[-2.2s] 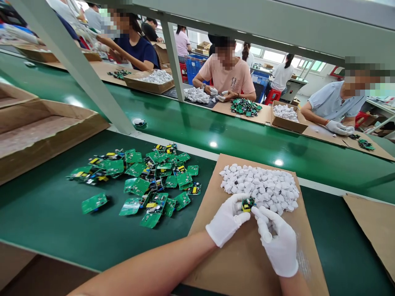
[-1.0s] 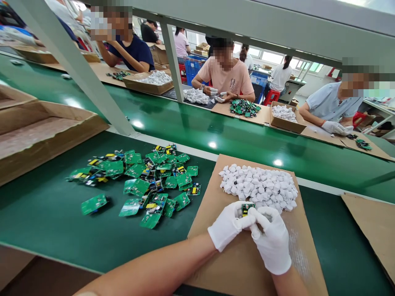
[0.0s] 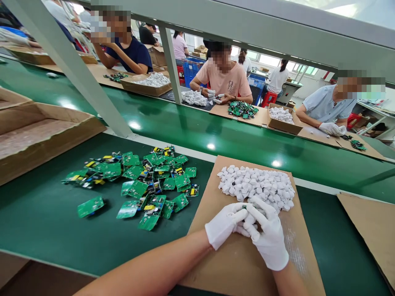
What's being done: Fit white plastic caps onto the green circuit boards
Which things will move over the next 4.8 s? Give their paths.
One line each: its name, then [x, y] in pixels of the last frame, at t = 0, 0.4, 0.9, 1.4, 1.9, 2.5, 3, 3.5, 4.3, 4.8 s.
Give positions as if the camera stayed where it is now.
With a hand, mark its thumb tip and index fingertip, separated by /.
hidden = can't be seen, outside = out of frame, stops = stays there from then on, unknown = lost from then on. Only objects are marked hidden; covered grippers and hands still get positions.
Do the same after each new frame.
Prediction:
green circuit board: [246, 209] [253, 213] [254, 213] [253, 215] [254, 216] [259, 217] [257, 215] [254, 214] [259, 212] [239, 177]
left hand: [252, 211]/[256, 217] [258, 224]/[258, 219] [253, 213]/[257, 219] [252, 211]/[257, 216] [252, 218]/[253, 214] [257, 221]/[259, 222] [259, 226]/[260, 225] [254, 213]/[254, 223] [255, 214]/[257, 218] [241, 177]/[238, 167]
right hand: [251, 221]/[249, 207] [243, 225]/[240, 217] [249, 217]/[250, 198] [251, 214]/[250, 199] [252, 215]/[249, 200] [249, 218]/[251, 200] [254, 213]/[248, 202] [255, 211]/[246, 202] [250, 213]/[248, 198] [259, 216]/[261, 196]

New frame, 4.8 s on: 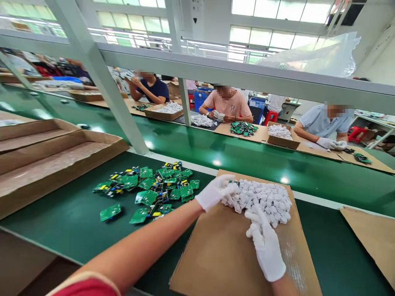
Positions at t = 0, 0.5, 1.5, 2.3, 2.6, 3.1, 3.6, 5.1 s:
green circuit board: [232, 184] [220, 176] [187, 155] stops
green circuit board: hidden hidden [219, 201] [247, 225] [247, 223] [249, 225] [249, 225] [245, 214]
white plastic cap: hidden hidden hidden [288, 214] [301, 221] [275, 217] [273, 218] hidden
left hand: [237, 186]/[235, 178] [221, 162]/[221, 157] [224, 211]/[220, 200] [252, 239]/[251, 219] [254, 232]/[251, 220] [253, 226]/[255, 214] [252, 225]/[254, 215] [249, 225]/[255, 212]
right hand: [253, 224]/[256, 205] [241, 232]/[240, 212] [271, 217]/[266, 202] [281, 211]/[284, 206] [305, 206]/[300, 203] [267, 220]/[268, 209] [267, 216]/[268, 212] [262, 218]/[259, 220]

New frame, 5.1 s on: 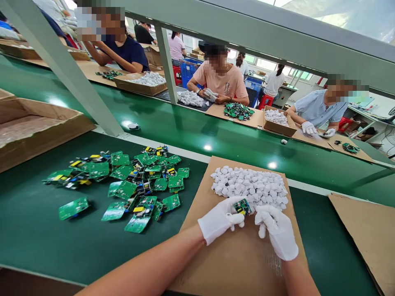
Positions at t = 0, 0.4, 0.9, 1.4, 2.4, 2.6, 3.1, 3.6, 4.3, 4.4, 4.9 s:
green circuit board: [243, 206] [243, 207] [243, 207] [242, 211] [242, 211] [243, 210] [247, 214] [250, 214] [248, 212] [249, 212] [245, 212]
left hand: [247, 219]/[252, 204] [248, 221]/[253, 210] [249, 219]/[254, 206] [246, 220]/[251, 202] [253, 217]/[252, 219] [252, 216]/[252, 219] [253, 217]/[254, 221] [256, 223]/[258, 224] [250, 212]/[251, 220] [252, 213]/[251, 220] [255, 218]/[253, 223]
right hand: [261, 211]/[256, 212] [260, 210]/[258, 210] [254, 215]/[254, 203] [252, 218]/[250, 212] [246, 218]/[243, 215] [247, 221]/[247, 212] [245, 218]/[243, 201] [248, 213]/[242, 202] [243, 218]/[241, 204] [243, 220]/[240, 205] [254, 210]/[241, 201]

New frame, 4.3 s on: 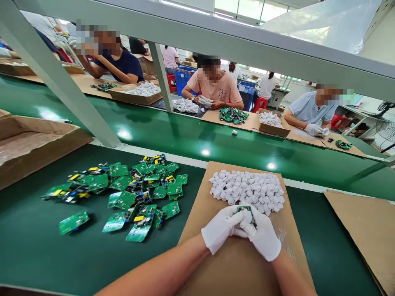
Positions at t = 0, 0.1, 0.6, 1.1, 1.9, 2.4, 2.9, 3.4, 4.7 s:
green circuit board: [246, 213] [247, 213] [244, 213] [243, 212] [245, 215] [242, 207] [244, 214] [230, 194] [180, 152]
green circuit board: [181, 179] [181, 179] [181, 179] [181, 179] [181, 179] [181, 179] [181, 179] [181, 179] [207, 177]
left hand: [247, 213]/[249, 221] [249, 214]/[249, 220] [252, 218]/[251, 223] [250, 215]/[252, 221] [250, 217]/[257, 214] [249, 212]/[254, 212] [247, 212]/[250, 215] [234, 183]/[235, 185] [215, 181]/[218, 176]
right hand: [241, 220]/[239, 206] [241, 222]/[239, 207] [251, 211]/[239, 204] [251, 212]/[239, 204] [244, 214]/[241, 206] [246, 210]/[238, 203] [242, 217]/[239, 204] [260, 210]/[249, 199] [270, 205]/[264, 195]

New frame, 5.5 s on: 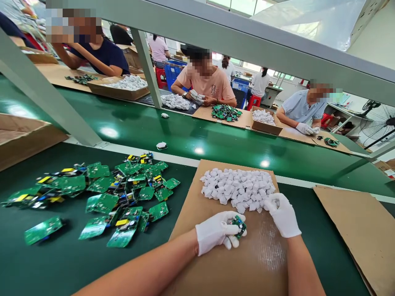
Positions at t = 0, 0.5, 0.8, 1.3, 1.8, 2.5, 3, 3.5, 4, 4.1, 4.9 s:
green circuit board: [238, 226] [238, 225] [235, 215] [233, 207] [233, 207] [233, 206] [231, 204] [232, 206] [232, 206] [231, 207] [234, 205]
white plastic cap: [273, 203] [273, 210] [261, 204] hidden hidden hidden [250, 207] [240, 209] [240, 208] [239, 208] hidden
left hand: [244, 229]/[244, 221] [242, 221]/[242, 215] [241, 219]/[241, 201] [238, 215]/[239, 198] [238, 214]/[240, 199] [238, 214]/[239, 198] [238, 213]/[243, 202] [238, 215]/[242, 199] [238, 210]/[243, 203] [238, 209]/[243, 204] [236, 205]/[243, 210]
right hand: [265, 200]/[270, 198] [278, 197]/[273, 210] [262, 203]/[259, 191] [259, 205]/[250, 208] [262, 201]/[257, 199] [252, 208]/[250, 203] [253, 210]/[250, 201] [244, 213]/[243, 210] [240, 213]/[237, 199] [243, 211]/[238, 198] [239, 211]/[244, 191]

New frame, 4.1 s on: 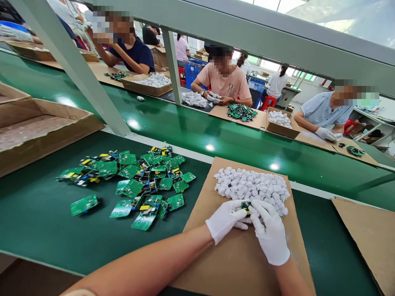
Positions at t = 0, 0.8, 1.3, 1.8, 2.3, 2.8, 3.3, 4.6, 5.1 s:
green circuit board: [246, 208] [249, 207] [247, 211] [250, 214] [250, 217] [247, 218] [250, 218] [250, 209] [253, 212]
left hand: [252, 212]/[256, 207] [251, 207]/[256, 212] [256, 215]/[256, 218] [255, 217]/[258, 218] [250, 215]/[254, 218] [250, 218]/[251, 219] [254, 219]/[259, 211] [248, 207]/[254, 213] [255, 215]/[259, 218]
right hand: [255, 214]/[251, 200] [253, 213]/[258, 194] [249, 221]/[245, 214] [247, 216]/[248, 198] [259, 212]/[251, 200] [251, 218]/[248, 202] [261, 211]/[253, 196] [255, 210]/[245, 201] [251, 212]/[244, 204]

